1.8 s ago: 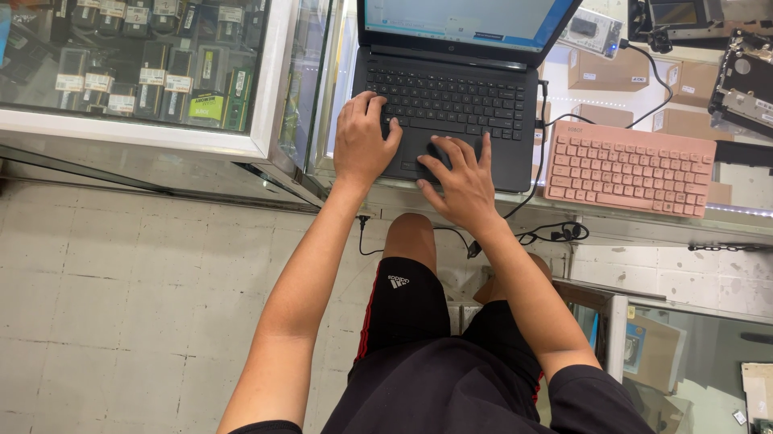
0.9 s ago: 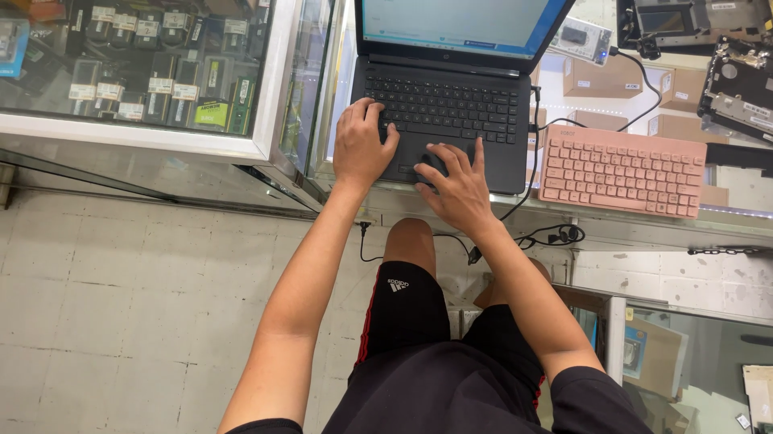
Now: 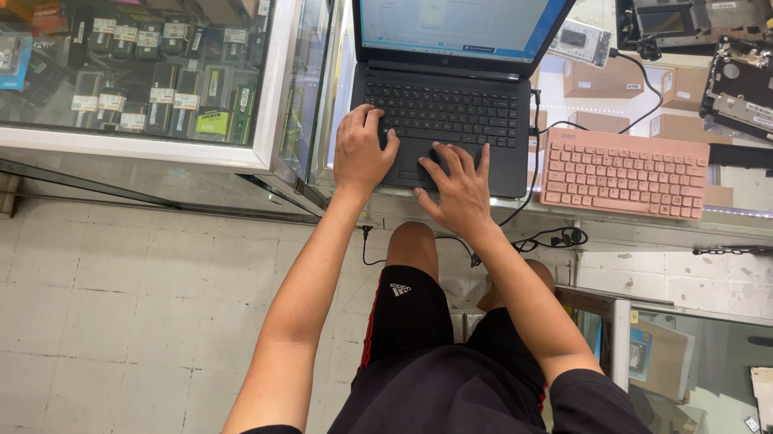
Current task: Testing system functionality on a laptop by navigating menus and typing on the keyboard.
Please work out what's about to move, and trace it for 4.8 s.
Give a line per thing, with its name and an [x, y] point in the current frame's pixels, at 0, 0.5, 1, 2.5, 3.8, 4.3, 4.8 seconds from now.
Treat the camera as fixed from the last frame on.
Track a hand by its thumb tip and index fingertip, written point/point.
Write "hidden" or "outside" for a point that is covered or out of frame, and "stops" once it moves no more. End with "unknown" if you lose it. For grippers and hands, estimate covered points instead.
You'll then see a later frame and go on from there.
right hand: [417, 188]/[420, 163] [420, 187]/[416, 171] [419, 187]/[417, 173] [419, 188]/[424, 171] [418, 188]/[418, 165] [420, 187]/[416, 178] [416, 188]/[421, 165]

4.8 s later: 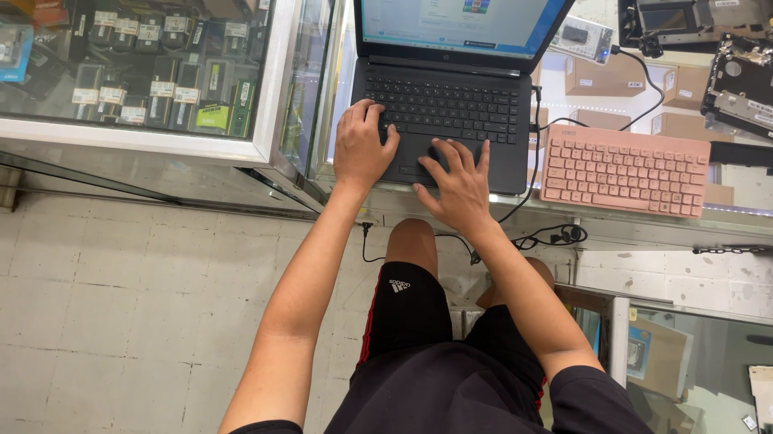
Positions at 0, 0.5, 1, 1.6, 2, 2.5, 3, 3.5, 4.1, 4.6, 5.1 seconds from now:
right hand: [416, 183]/[421, 160] [417, 182]/[425, 160] [416, 181]/[418, 158] [416, 182]/[417, 171] [415, 182]/[416, 170] [415, 182]/[418, 171] [416, 182]/[420, 168] [416, 183]/[421, 166] [415, 180]/[425, 153] [461, 156]/[479, 134] [462, 155]/[478, 136]

